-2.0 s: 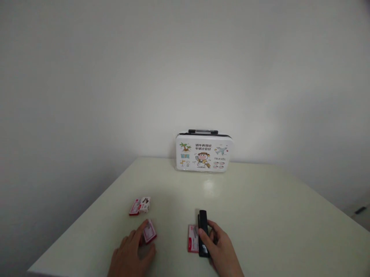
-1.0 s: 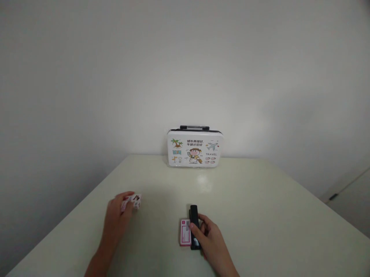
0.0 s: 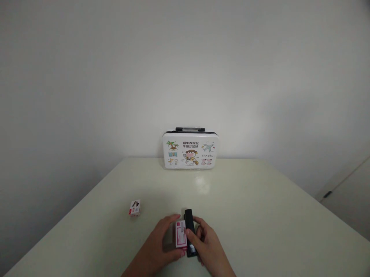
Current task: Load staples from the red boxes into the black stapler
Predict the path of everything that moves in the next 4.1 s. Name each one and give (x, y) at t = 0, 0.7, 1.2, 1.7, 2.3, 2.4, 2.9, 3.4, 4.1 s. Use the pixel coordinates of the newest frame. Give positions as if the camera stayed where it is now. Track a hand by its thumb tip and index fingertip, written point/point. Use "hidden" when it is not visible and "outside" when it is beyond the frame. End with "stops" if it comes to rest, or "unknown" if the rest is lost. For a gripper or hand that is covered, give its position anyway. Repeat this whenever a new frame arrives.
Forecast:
black stapler: (190, 232) (188, 231) (210, 223) (249, 212) stops
red staple box with bordered label: (181, 234) (179, 238) (204, 230) (242, 215) stops
small white staple box: (135, 207) (177, 215) (200, 210) (233, 200) stops
left hand: (181, 247)/(179, 219) (175, 209)/(179, 211) (200, 207)/(193, 199) (230, 200)/(218, 192) (169, 239)/(170, 220) (169, 239)/(171, 220) (168, 239)/(169, 220) (241, 229)/(232, 206) (239, 226)/(232, 205)
right hand: (189, 229)/(190, 219) (186, 258)/(183, 222) (210, 248)/(203, 223) (254, 226)/(258, 200) (194, 242)/(195, 219) (195, 242)/(195, 220) (196, 242)/(195, 221) (255, 212)/(250, 202) (264, 219)/(259, 207)

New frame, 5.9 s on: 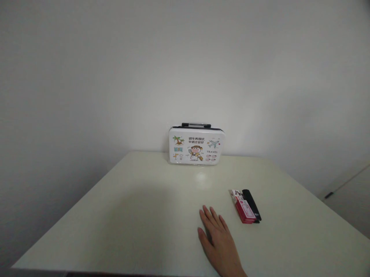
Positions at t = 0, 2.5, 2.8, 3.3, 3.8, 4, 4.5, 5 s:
black stapler: (251, 205) (251, 205) (251, 205) (219, 205) (203, 205) (203, 204) (203, 206) (203, 216)
red staple box with picture label: hidden hidden hidden hidden (182, 214) (182, 214) (182, 214) (192, 238)
red staple box with bordered label: (247, 210) (247, 210) (247, 210) (211, 209) (172, 204) (165, 195) (158, 206) (150, 219)
small white staple box: (236, 195) (236, 195) (236, 195) (211, 194) (188, 192) stops
right hand: (203, 229)/(201, 211) (205, 231)/(202, 214) (258, 208)/(260, 194) (217, 204)/(220, 192) (202, 208)/(209, 195) (202, 207)/(209, 195) (199, 209)/(209, 196) (209, 223)/(203, 208)

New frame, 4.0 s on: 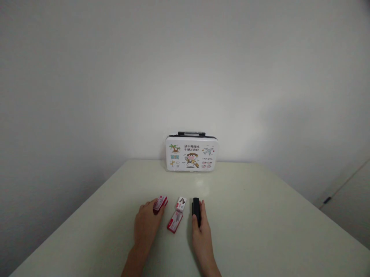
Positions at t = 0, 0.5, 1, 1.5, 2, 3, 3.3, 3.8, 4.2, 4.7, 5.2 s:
black stapler: (197, 211) (196, 213) (195, 223) (198, 224) (201, 225) (201, 225) (201, 225) (201, 225) (200, 224) (187, 227) (192, 223)
red staple box with picture label: (175, 222) (177, 222) (185, 246) (183, 249) (185, 248) (179, 249) (177, 248) (188, 250) (189, 248) (185, 252) (158, 228)
red staple box with bordered label: (160, 203) (153, 214) (145, 227) (145, 227) (145, 227) (145, 227) (145, 227) (145, 227) (145, 227) (145, 227) (152, 225)
left hand: (161, 205)/(158, 199) (168, 225)/(168, 216) (189, 259)/(187, 233) (183, 259)/(188, 232) (180, 264)/(183, 244) (180, 261)/(183, 236) (180, 259)/(178, 245) (181, 268)/(184, 244) (189, 259)/(187, 234) (184, 259)/(182, 244) (159, 225)/(155, 209)
right hand: (196, 215)/(203, 203) (192, 216)/(203, 203) (203, 231)/(197, 216) (221, 212)/(215, 209) (195, 240)/(196, 252) (181, 225)/(181, 230) (182, 244)/(177, 247) (200, 251)/(202, 257) (216, 221)/(215, 217) (196, 233)/(193, 226) (200, 230)/(198, 224)

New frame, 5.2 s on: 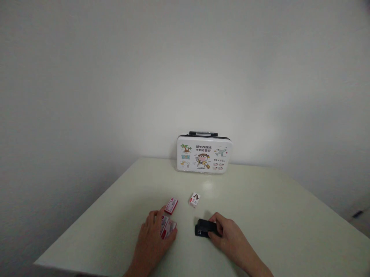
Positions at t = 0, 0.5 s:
black stapler: (207, 228) (215, 218)
red staple box with picture label: (171, 229) (193, 216)
red staple box with bordered label: (171, 205) (185, 198)
left hand: (171, 225)/(166, 208) (194, 215)/(193, 196)
right hand: (214, 235)/(212, 229) (211, 214)/(216, 218)

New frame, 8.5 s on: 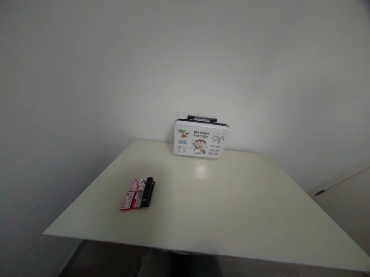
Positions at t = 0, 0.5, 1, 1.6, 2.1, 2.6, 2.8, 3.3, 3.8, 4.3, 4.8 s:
black stapler: (148, 192) (148, 192) (148, 192) (148, 192) (148, 192) (148, 192) (152, 191) (190, 201) (196, 196) stops
red staple box with picture label: (137, 200) (137, 200) (137, 200) (137, 200) (137, 200) (137, 200) (137, 200) (137, 200) (137, 200) (175, 216) (195, 217)

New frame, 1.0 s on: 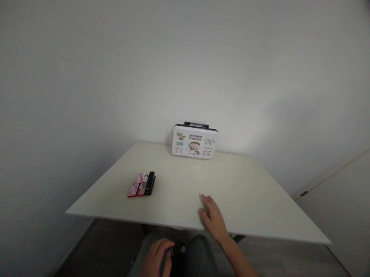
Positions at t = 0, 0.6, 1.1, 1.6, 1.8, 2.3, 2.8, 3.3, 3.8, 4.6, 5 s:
black stapler: (150, 183) (150, 183) (150, 183) (150, 183) (154, 182) (185, 189) (190, 186) stops
red staple box with picture label: (141, 189) (141, 189) (141, 189) (141, 189) (141, 189) (141, 189) (141, 189) (173, 201) (189, 201) (188, 200) (190, 203)
right hand: (205, 210)/(203, 198) (201, 204)/(201, 191) (200, 204)/(201, 192) unknown

